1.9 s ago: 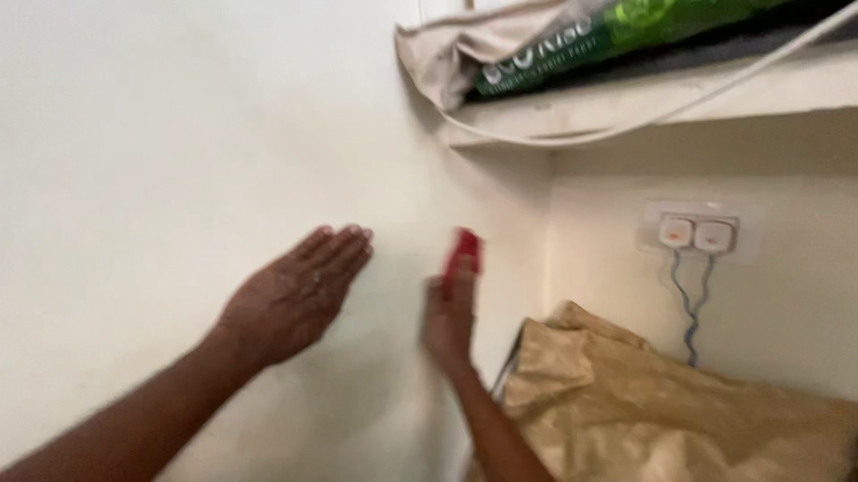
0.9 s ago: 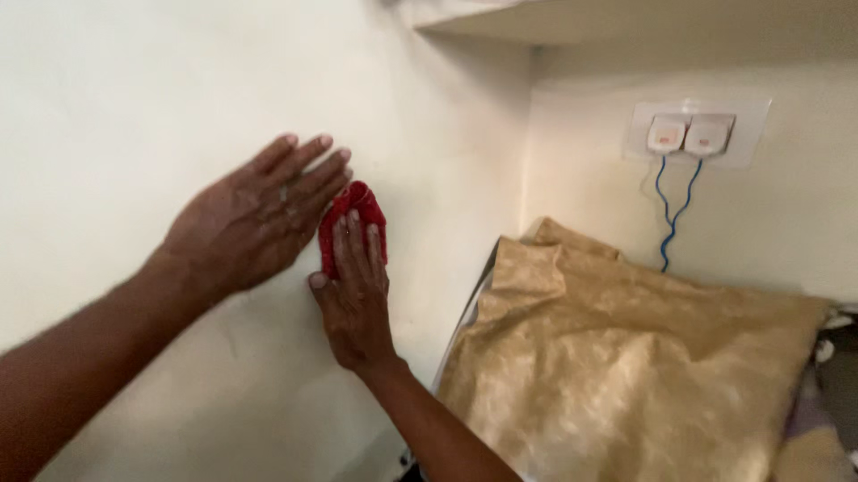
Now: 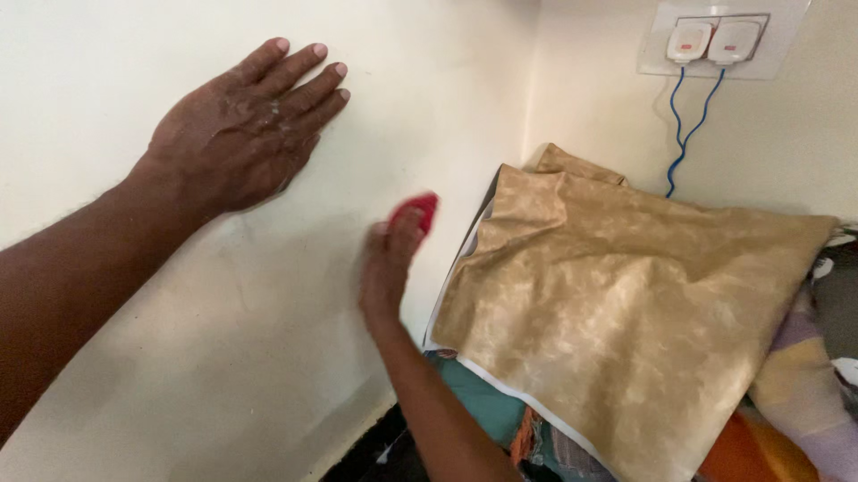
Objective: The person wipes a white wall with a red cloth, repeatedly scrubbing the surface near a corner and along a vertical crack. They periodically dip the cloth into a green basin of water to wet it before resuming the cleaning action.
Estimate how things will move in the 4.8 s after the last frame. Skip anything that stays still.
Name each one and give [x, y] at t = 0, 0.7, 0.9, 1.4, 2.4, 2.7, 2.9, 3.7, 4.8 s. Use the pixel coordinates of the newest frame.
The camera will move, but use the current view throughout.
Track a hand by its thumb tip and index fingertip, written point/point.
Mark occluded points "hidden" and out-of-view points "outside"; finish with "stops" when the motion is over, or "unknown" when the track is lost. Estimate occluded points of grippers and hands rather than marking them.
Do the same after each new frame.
red cloth: [413, 220] [334, 265] [425, 243] [386, 241] [353, 272] [366, 261] [310, 305] [420, 253] [389, 259]
left hand: [310, 148]/[337, 90] [318, 166]/[353, 110] [320, 248]/[361, 205] [325, 264]/[365, 219] [349, 258]/[387, 211] [341, 256]/[364, 210] [350, 261]/[363, 215] [344, 274]/[366, 221] [338, 268]/[370, 223]
right hand: [387, 221]/[414, 205] [328, 279]/[363, 251] [372, 241]/[403, 238] [365, 263]/[395, 242] [327, 303]/[357, 271] [313, 290]/[334, 262] [294, 335]/[316, 298] [399, 279]/[412, 246] [370, 299]/[379, 249]

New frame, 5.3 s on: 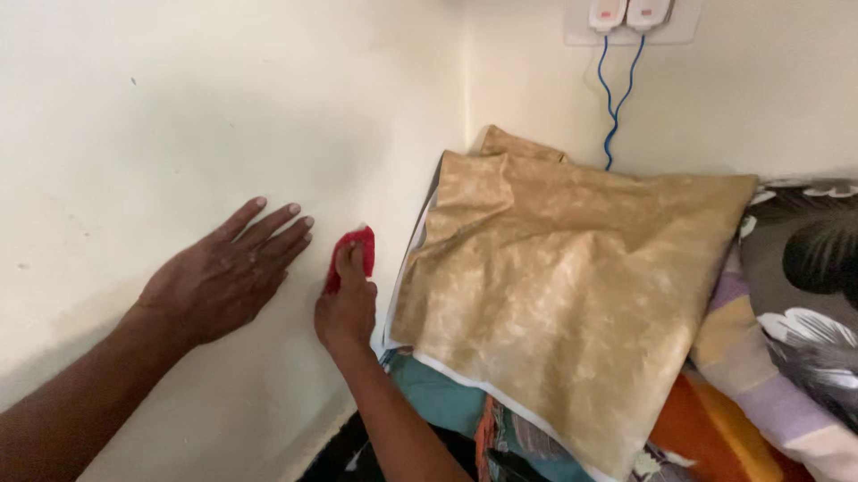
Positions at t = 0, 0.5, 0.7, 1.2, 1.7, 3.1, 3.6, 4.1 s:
red cloth: [353, 256] [371, 246] [357, 238] [338, 243] [356, 249] [373, 238] [336, 246] [366, 270]
left hand: [277, 287]/[303, 233] [270, 292]/[303, 237] [279, 282]/[308, 228] [266, 281]/[300, 232] [274, 277]/[304, 220] [307, 292]/[310, 218] [309, 291]/[311, 212] [312, 287]/[307, 213]
right hand: [346, 293]/[355, 247] [351, 282]/[364, 235] [343, 289]/[349, 238] [337, 284]/[343, 238] [333, 278]/[360, 227] [355, 250]/[369, 228] [342, 268]/[352, 242] [358, 285]/[372, 260]

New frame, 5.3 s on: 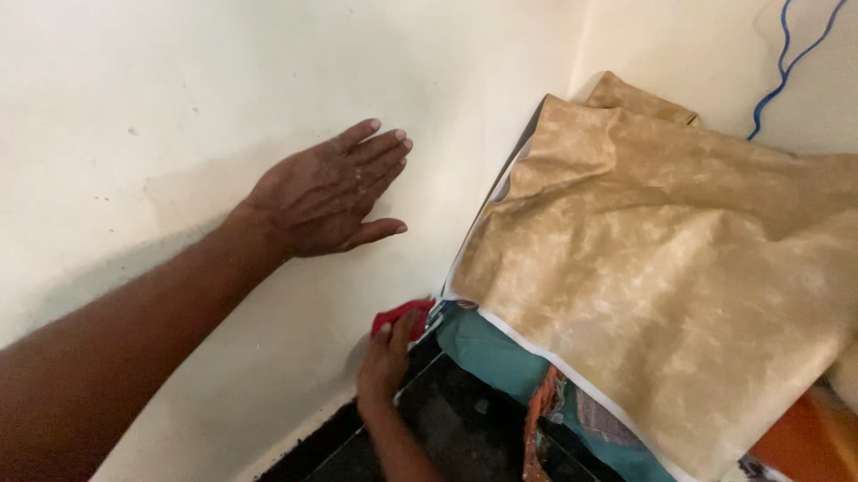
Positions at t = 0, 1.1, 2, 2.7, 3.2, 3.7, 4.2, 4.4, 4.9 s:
red cloth: [404, 319] [374, 222] [395, 205] [370, 335] [386, 255] [419, 268] [415, 338] [313, 286] [338, 280]
left hand: [400, 239]/[399, 160] [409, 228]/[398, 176] [406, 242]/[390, 184] [413, 240]/[390, 194] [417, 246]/[399, 200] [416, 253]/[399, 196] [416, 258]/[397, 197] [415, 259]/[395, 203] [422, 260]/[398, 214]
right hand: [386, 309]/[412, 293] [352, 265]/[365, 237] [339, 277]/[349, 243] [348, 328]/[362, 303] [370, 296]/[390, 267] [391, 292]/[407, 264] [403, 332]/[404, 313] [339, 339]/[345, 315] [327, 315]/[352, 282]

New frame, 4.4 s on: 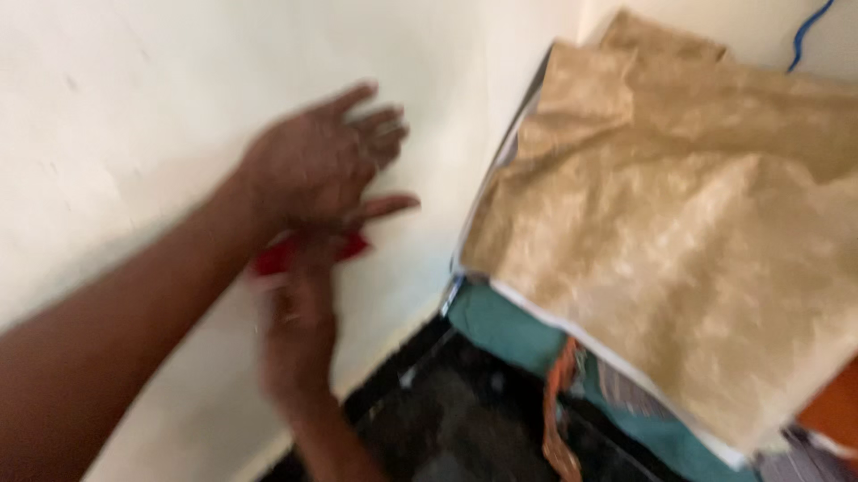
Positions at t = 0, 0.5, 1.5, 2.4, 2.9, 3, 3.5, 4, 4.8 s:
red cloth: [308, 250] [334, 243] [393, 225] [268, 244] [358, 222] [172, 169] hidden hidden [52, 46]
left hand: [410, 215]/[387, 154] [418, 216]/[391, 166] [226, 267]/[283, 198] [102, 288]/[104, 153] [44, 297]/[18, 138] [30, 303]/[7, 133] outside outside outside
right hand: [340, 305]/[346, 280] [322, 280]/[348, 244] [347, 234]/[387, 211] [229, 275]/[242, 226] [303, 235]/[347, 204] [179, 254]/[201, 199] unknown

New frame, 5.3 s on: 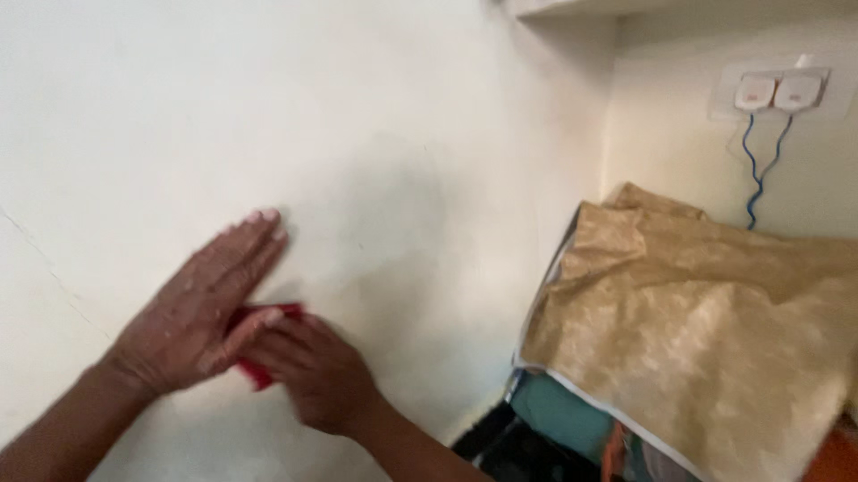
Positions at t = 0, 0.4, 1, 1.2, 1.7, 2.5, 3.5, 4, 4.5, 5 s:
red cloth: [261, 337] [309, 309] [287, 249] [438, 213] [246, 252] [264, 278] [304, 274] [379, 293] [331, 238] [265, 129]
left hand: [284, 314]/[283, 228] [274, 314]/[281, 234] [269, 270]/[263, 190] [279, 268]/[270, 188] [208, 275]/[204, 192] [244, 292]/[248, 215] [319, 324]/[324, 261] [372, 332]/[400, 277] [326, 268]/[342, 212] [280, 201]/[296, 141]
right hand: [328, 318]/[316, 276] [349, 300]/[349, 258] [355, 263]/[356, 223] [347, 260]/[349, 220] [270, 296]/[254, 254] [238, 344]/[252, 276] [318, 339]/[334, 290] [332, 369]/[374, 311] [332, 375]/[375, 319] [332, 393]/[370, 323]

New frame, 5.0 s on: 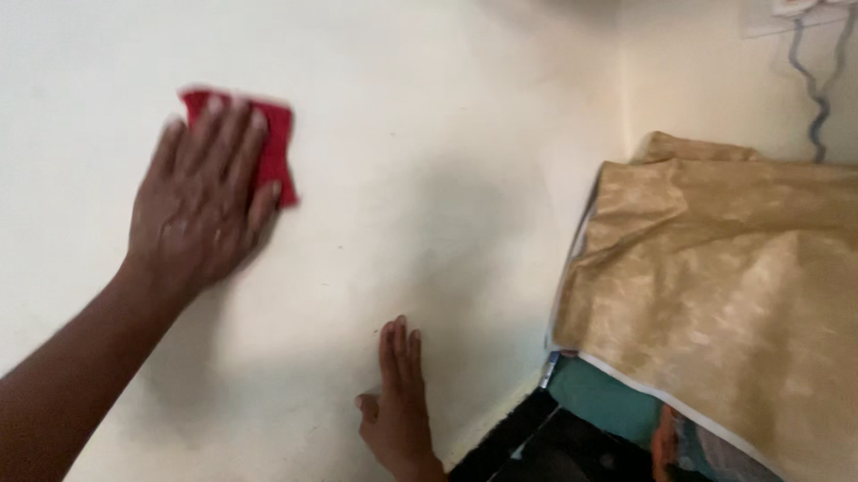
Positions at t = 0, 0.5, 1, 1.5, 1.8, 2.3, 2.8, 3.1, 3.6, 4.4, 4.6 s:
red cloth: [245, 143] [243, 109] [208, 151] [252, 232] [75, 144] [74, 159] [222, 183] [250, 169] [296, 131] [422, 366] [408, 217]
left hand: [274, 215]/[279, 151] [300, 193]/[294, 123] [268, 236]/[258, 167] [259, 274]/[252, 212] [135, 238]/[106, 181] [170, 233]/[116, 166] [264, 241]/[234, 182] [301, 236]/[282, 173] [316, 224]/[320, 168] [408, 330]/[430, 280] [410, 279]/[423, 224]
right hand: [356, 395]/[386, 323] [354, 388]/[405, 325] [357, 380]/[409, 318] [365, 365]/[410, 315] [376, 357]/[414, 318] [380, 350]/[415, 314] [403, 351]/[423, 315] [418, 350]/[423, 319] [456, 338]/[460, 314] [473, 338]/[485, 323] [469, 335]/[479, 318]

